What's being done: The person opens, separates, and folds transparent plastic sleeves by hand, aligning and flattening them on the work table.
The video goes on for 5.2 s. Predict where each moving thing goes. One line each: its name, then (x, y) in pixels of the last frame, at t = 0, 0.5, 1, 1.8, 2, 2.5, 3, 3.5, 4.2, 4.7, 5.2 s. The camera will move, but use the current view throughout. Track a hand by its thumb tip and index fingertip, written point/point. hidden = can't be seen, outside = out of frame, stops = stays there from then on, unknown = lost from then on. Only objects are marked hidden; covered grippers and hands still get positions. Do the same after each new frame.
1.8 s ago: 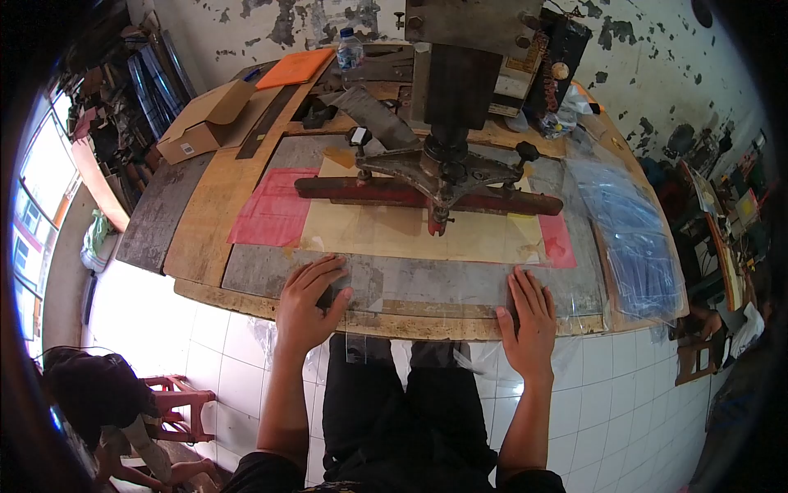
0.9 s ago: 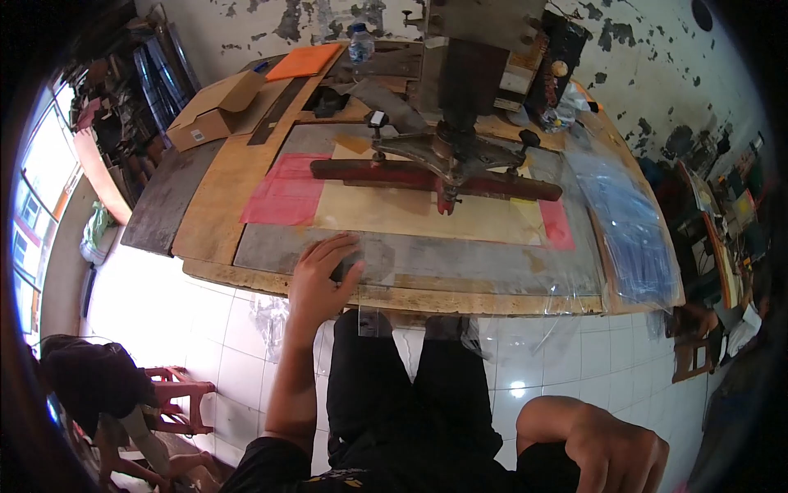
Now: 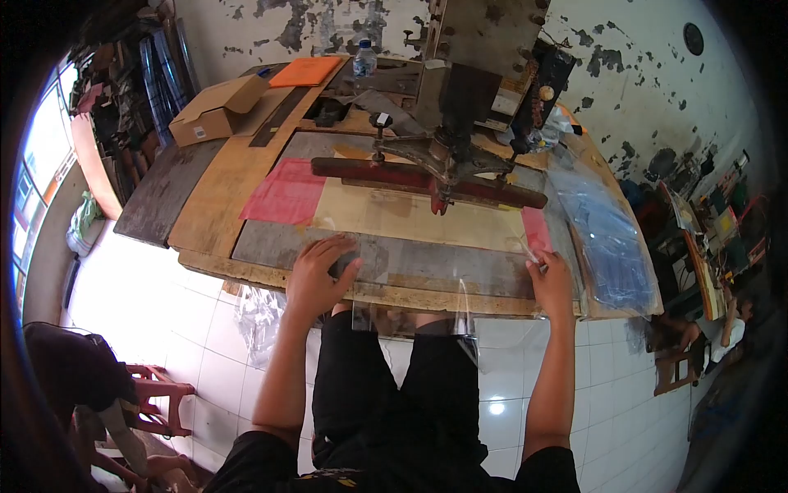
transparent plastic sleeve: (446, 288) (482, 288) (452, 323) (369, 341) (351, 350) (387, 339) (393, 335) (421, 375) (448, 359) (454, 344) (444, 329)
left hand: (356, 262)/(351, 248) (478, 345)/(480, 314) (505, 359)/(520, 300) (341, 341)/(347, 334) (291, 317)/(292, 320) (295, 277)/(306, 274) (374, 330)/(361, 317) (398, 345)/(400, 327) (389, 330)/(370, 314) (392, 321)/(379, 308) (370, 268)/(369, 258)
right hand: (533, 261)/(539, 254) (552, 327)/(553, 323) (518, 396)/(529, 378) (457, 353)/(430, 343) (442, 373)/(436, 373) (515, 371)/(517, 372) (504, 352)/(519, 332) (417, 364)/(410, 312) (477, 288)/(477, 282) (499, 272)/(493, 272) (528, 244)/(523, 246)

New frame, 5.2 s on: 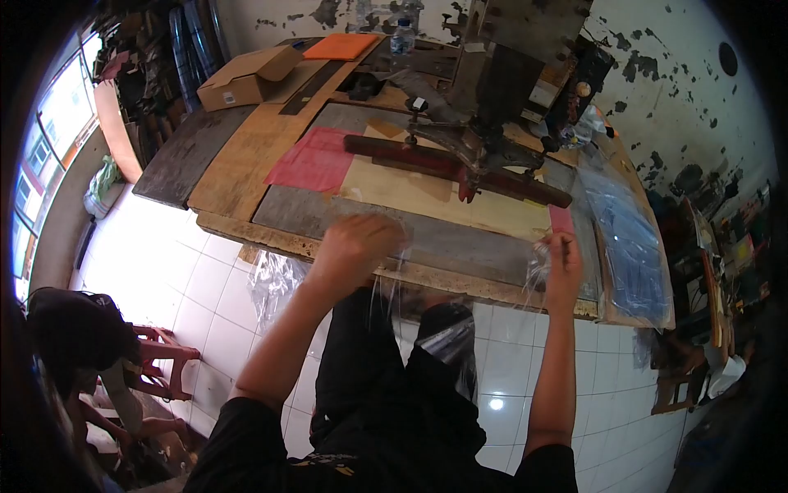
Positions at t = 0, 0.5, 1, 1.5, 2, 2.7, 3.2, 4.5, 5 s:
transparent plastic sleeve: (462, 314) (461, 300) (457, 297) (461, 297) (463, 297) (464, 299) (461, 297) (459, 291) (455, 294)
left hand: (396, 242)/(396, 232) (397, 242)/(401, 221) (402, 245)/(392, 217) (403, 241)/(394, 216) (407, 236)/(391, 235) (399, 231)/(387, 231) (399, 228)/(399, 224) (387, 213)/(388, 210) (384, 215)/(386, 210)
right hand: (555, 236)/(550, 239) (545, 245)/(537, 247) (546, 245)/(535, 250) (544, 246)/(538, 249) (546, 248)/(541, 249) (552, 247)/(545, 247) unknown

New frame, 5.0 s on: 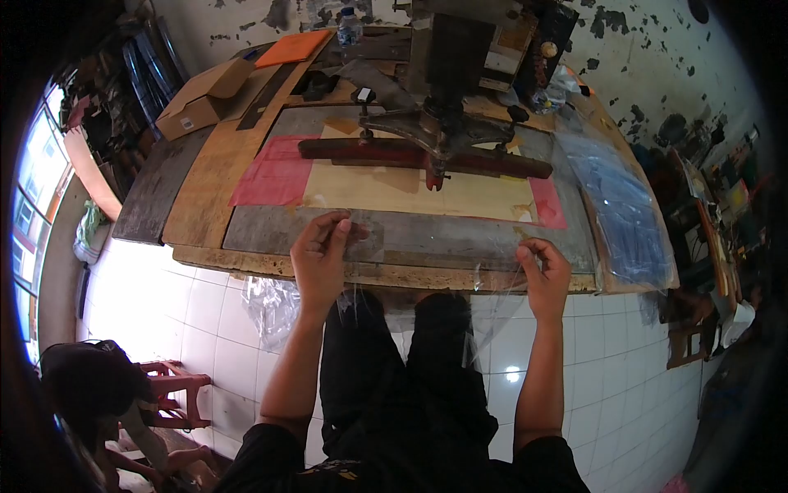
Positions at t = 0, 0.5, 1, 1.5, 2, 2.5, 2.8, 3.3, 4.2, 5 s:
transparent plastic sleeve: (433, 293) (436, 292) (435, 292) (435, 292) (432, 292) (433, 291) (433, 290) (436, 291) (437, 293) (436, 317)
left hand: (344, 222)/(347, 216) (347, 224)/(348, 220) (343, 223)/(343, 220) (343, 222)/(346, 219) (344, 222)/(345, 217) (340, 223)/(342, 218) (341, 223)/(342, 218) (342, 222)/(344, 217) (342, 225)/(346, 219) (348, 277)/(349, 276)
right hand: (519, 249)/(521, 246) (523, 242)/(518, 243) (521, 256)/(513, 234) (512, 260)/(508, 236) (510, 260)/(514, 242) (525, 269)/(533, 262) (534, 250)/(534, 253) (533, 245)/(536, 246) (535, 250)/(529, 238) (526, 275)/(529, 271)

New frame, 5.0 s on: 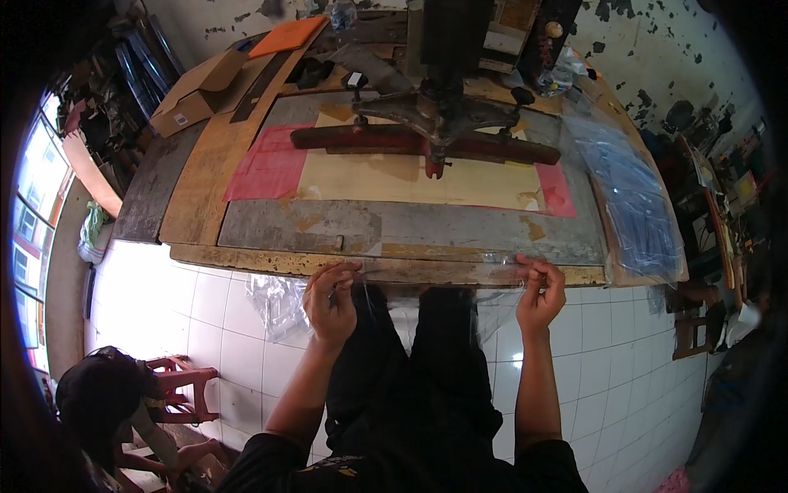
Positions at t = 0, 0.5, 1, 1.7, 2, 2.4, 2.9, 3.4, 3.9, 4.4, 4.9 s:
transparent plastic sleeve: (437, 314) (436, 286) (435, 255) (436, 248) (439, 241) (442, 235) (433, 234) (430, 231) (435, 233) (440, 256) (442, 269)
left hand: (343, 273)/(344, 273) (347, 198)/(343, 203) (356, 172)/(349, 168) (353, 179)/(351, 172) (358, 168)/(358, 159) (360, 166)/(361, 158) (356, 169)/(355, 161) (358, 165)/(354, 162) (357, 162)/(357, 161) (339, 193)/(344, 185) (332, 226)/(332, 212)
right hand: (532, 269)/(536, 264) (520, 196)/(524, 197) (500, 175)/(507, 170) (511, 184)/(503, 176) (512, 175)/(504, 168) (515, 172)/(507, 164) (511, 174)/(504, 165) (512, 172)/(506, 164) (514, 171)/(508, 164) (542, 199)/(537, 193) (553, 228)/(555, 235)

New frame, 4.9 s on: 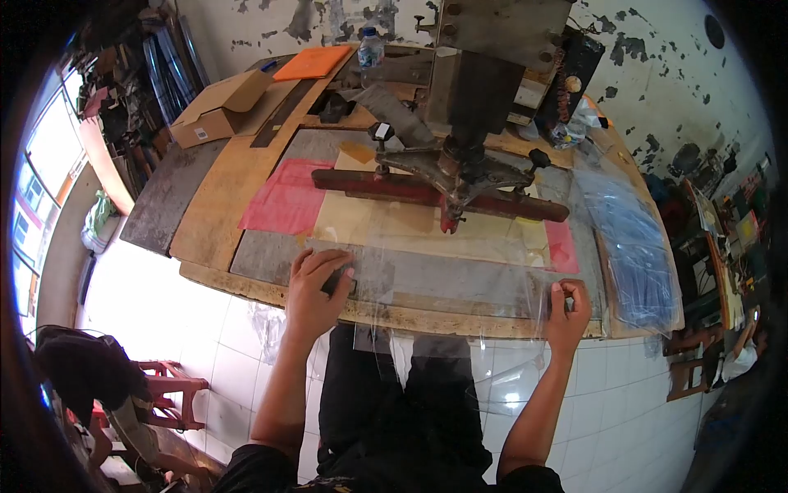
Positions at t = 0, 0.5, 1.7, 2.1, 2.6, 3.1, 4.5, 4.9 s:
transparent plastic sleeve: (449, 320) (449, 321) (449, 321) (446, 323) (447, 315) (448, 334) (440, 372) (446, 357)
right hand: (556, 286)/(558, 292) (553, 288)/(557, 294) (554, 290)/(555, 292) (557, 285)/(557, 285) (538, 240)/(537, 236) (564, 306)/(574, 284) (579, 352)/(594, 322) (585, 344)/(597, 315)

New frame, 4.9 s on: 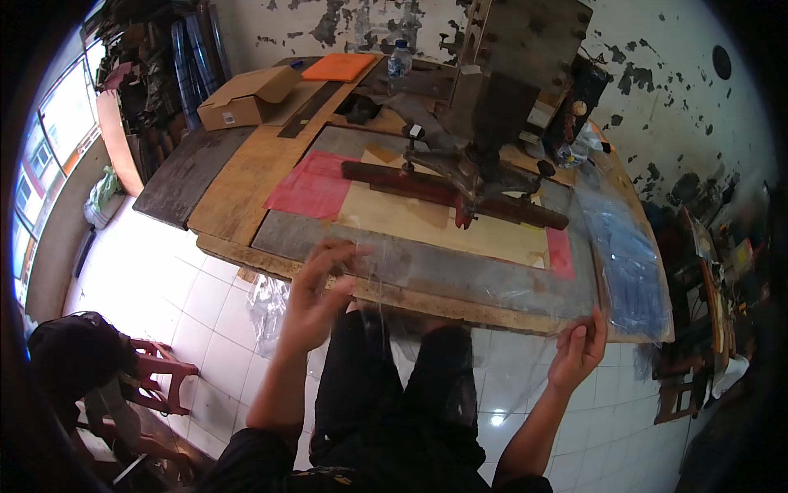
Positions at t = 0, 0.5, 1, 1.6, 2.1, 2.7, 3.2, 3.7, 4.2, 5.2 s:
transparent plastic sleeve: (462, 327) (458, 322) (455, 311) (452, 291) (464, 276) (465, 274) (463, 273) (458, 273) (456, 275) (455, 293)
left hand: (352, 284)/(356, 248) (359, 243)/(357, 229) (367, 242)/(362, 225) (387, 218)/(393, 209) (398, 209)/(404, 202) (398, 206)/(402, 199) (398, 203)/(401, 197) (399, 205)/(402, 197) (397, 205)/(402, 198) (389, 244)/(391, 225)
right hand: (582, 328)/(592, 304) (560, 294)/(555, 286) (571, 271)/(577, 261) (527, 245)/(525, 236) (528, 236)/(525, 229) (530, 234)/(526, 228) (531, 234)/(528, 229) (528, 232)/(523, 223) (530, 233)/(526, 225) (547, 260)/(541, 255)

